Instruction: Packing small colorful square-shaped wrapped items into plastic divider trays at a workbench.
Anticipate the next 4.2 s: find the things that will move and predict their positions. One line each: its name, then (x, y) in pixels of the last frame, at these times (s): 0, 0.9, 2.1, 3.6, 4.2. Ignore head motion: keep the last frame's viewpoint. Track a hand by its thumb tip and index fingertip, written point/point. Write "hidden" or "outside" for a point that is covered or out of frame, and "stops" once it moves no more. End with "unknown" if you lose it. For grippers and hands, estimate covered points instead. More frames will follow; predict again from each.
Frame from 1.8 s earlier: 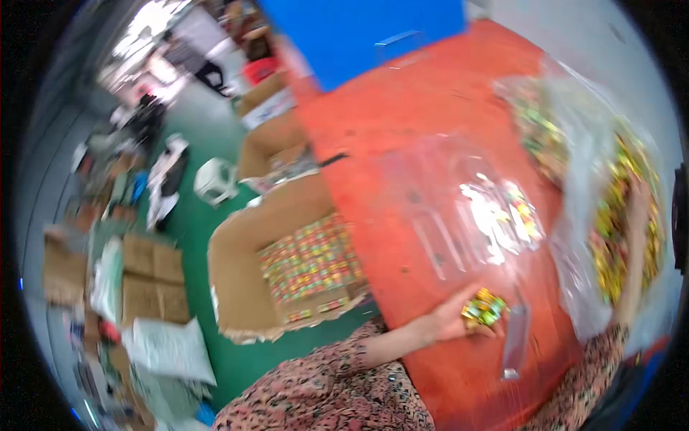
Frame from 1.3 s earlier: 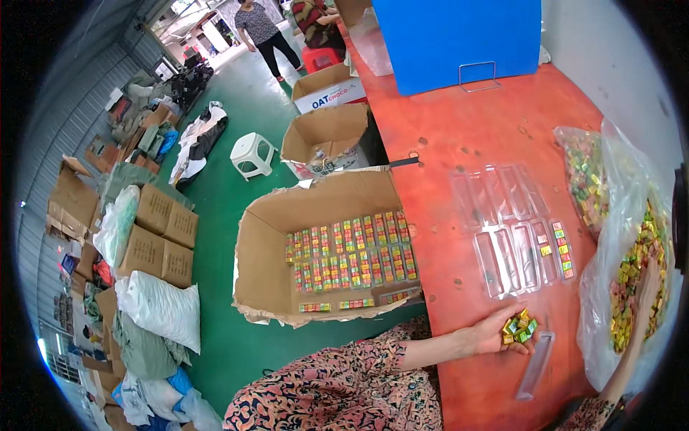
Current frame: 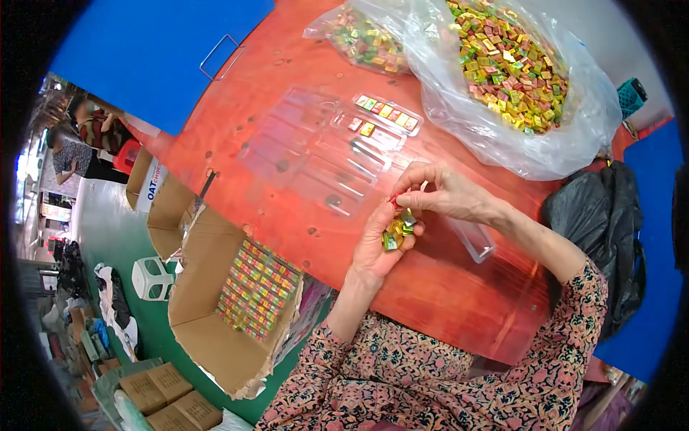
red wrapped candy: (394, 200) (378, 134) stops
red wrapped candy: hidden (399, 203) (358, 122) (364, 131) (364, 131)
right hand: (400, 204)/(399, 203) (381, 127)/(389, 125) (362, 113)/(364, 108) (396, 161)/(394, 152) (401, 183)/(398, 173)

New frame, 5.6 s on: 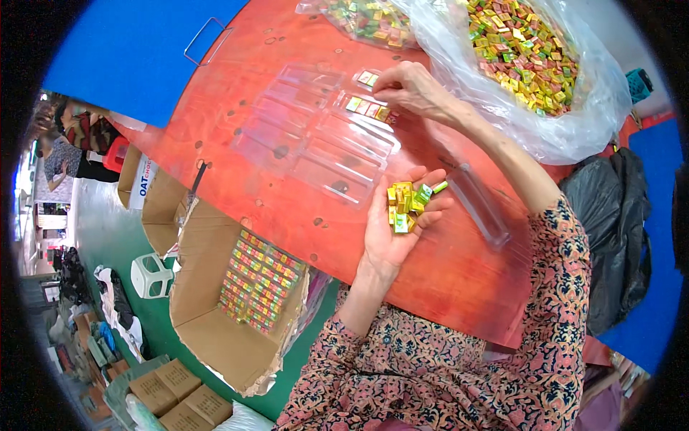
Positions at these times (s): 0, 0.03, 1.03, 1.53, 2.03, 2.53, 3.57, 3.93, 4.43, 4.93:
handful of wrapped square candies: (407, 205) (406, 205) (402, 206) (402, 205) (386, 210) (386, 207) (399, 208) stops
green wrapped candy: (423, 194) (422, 193) (417, 204) (428, 148) hidden hidden hidden hidden hidden hidden
yellow wrapped candy: hidden hidden hidden hidden (405, 196) (413, 175) (342, 99) (340, 107) (341, 107) (338, 98)
left hand: (381, 176)/(421, 167) (380, 176)/(420, 167) (383, 180)/(416, 167) (384, 177)/(418, 160) (364, 186)/(386, 173) (367, 183)/(389, 165) (378, 180)/(409, 170) stops
right hand: (379, 95)/(377, 89) (383, 100)/(380, 95) (428, 202)/(424, 185) (436, 166)/(430, 152) (417, 199)/(414, 203) (417, 170)/(418, 171) (345, 82)/(346, 81) (342, 97)/(343, 91) (341, 111)/(345, 97) (340, 103)/(342, 94)

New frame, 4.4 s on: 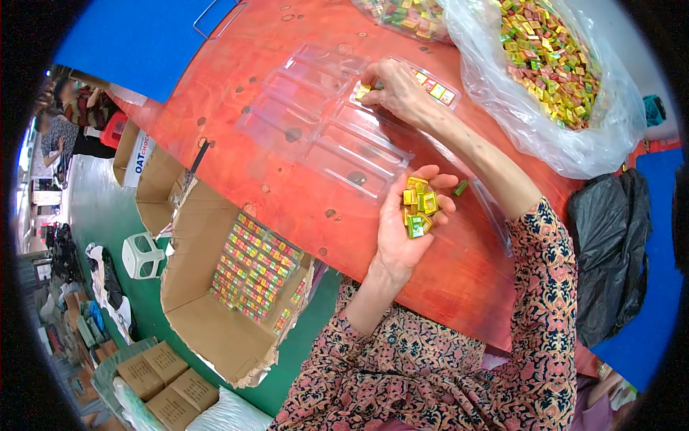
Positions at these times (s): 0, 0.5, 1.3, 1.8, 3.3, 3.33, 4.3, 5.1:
yellow wrapped candy: (362, 93) (361, 83) (351, 90) (351, 93) stops
right hand: (362, 97)/(368, 83) (363, 88)/(366, 79) (350, 82)/(350, 79) (349, 84)/(342, 80) (355, 83)/(356, 77) (355, 83)/(355, 77) (349, 90)/(353, 83) (364, 83)/(367, 78)

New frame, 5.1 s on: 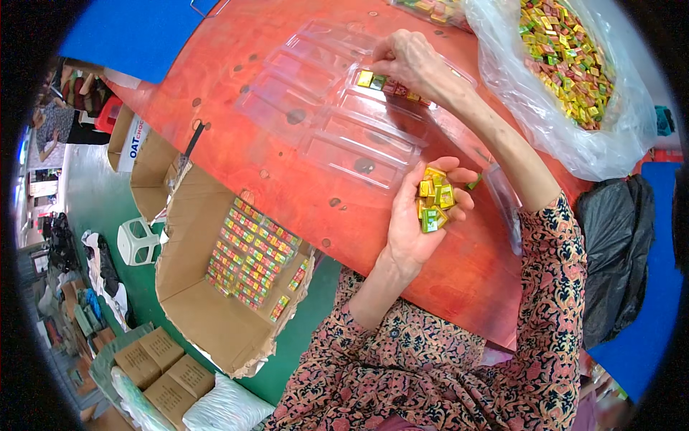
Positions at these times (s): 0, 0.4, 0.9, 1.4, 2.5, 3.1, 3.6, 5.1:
green wrapped candy: hidden hidden hidden (451, 92) hidden hidden hidden (425, 92)
left hand: (418, 164)/(453, 159) (416, 164)/(452, 159) (414, 162)/(451, 159) (413, 163)/(449, 158) (412, 159)/(447, 144) stops
right hand: (377, 64)/(379, 58) (392, 60)/(395, 56) (434, 97)/(427, 93) (450, 81)/(441, 78) (446, 131)/(439, 134) (428, 89)/(416, 82) (432, 94)/(417, 85) (423, 76)/(422, 73)

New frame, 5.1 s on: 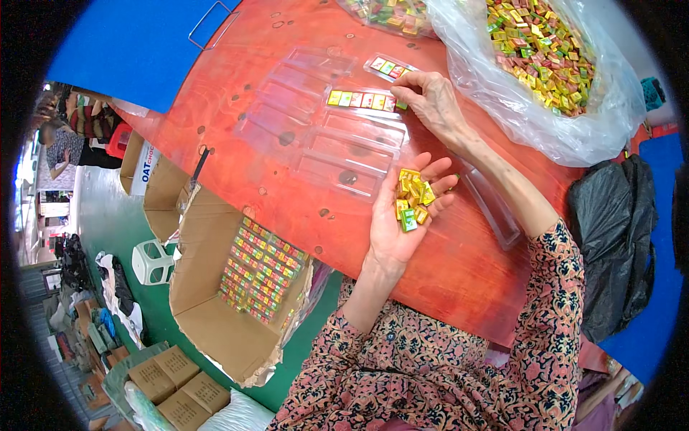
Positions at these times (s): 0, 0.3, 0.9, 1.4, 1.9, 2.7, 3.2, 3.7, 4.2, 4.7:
handful of wrapped square candies: (413, 197) (414, 197) (412, 196) (411, 197) (410, 198) (410, 197) (395, 218) (389, 231) (347, 228) (347, 220)
green wrapped candy: (453, 181) (453, 181) (453, 181) (453, 181) (453, 181) (453, 181) (448, 178) (422, 148) (372, 136) (371, 138)
right hand: (397, 89)/(398, 87) (399, 91)/(398, 84) (398, 100)/(398, 90) (400, 95)/(399, 88) (398, 102)/(403, 95) (434, 105)/(434, 103) (448, 180)/(450, 165) (430, 147)/(428, 137) (382, 129)/(381, 128) (372, 134)/(371, 126)

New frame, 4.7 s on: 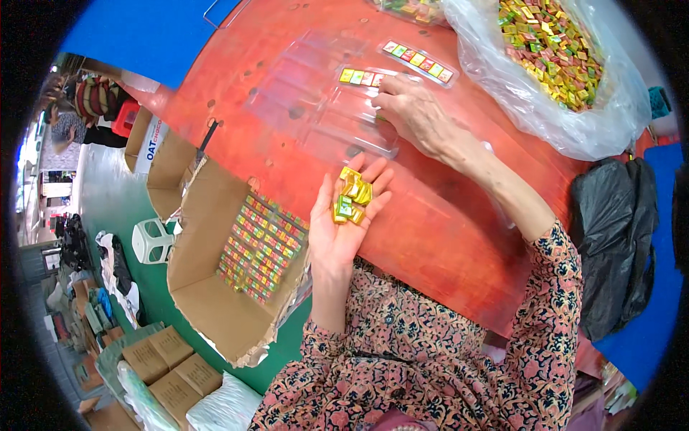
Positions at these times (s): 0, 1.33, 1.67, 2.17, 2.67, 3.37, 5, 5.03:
handful of wrapped square candies: (351, 195) (347, 202) (351, 200) (345, 203) (342, 203) (336, 204) (344, 203) (347, 202)
left hand: (328, 175)/(360, 156) (328, 180)/(348, 175) (331, 181)/(350, 176) (327, 181)/(348, 174) (324, 182)/(346, 174) (319, 183)/(340, 176) (326, 182)/(347, 175) (328, 182)/(349, 174)
right hand: (380, 113)/(380, 105) (367, 106)/(370, 101) (369, 112)/(375, 103) (364, 104)/(366, 101) (546, 47)/(550, 52) (546, 53)/(542, 59) (531, 80)/(534, 79) (533, 80)/(537, 81)

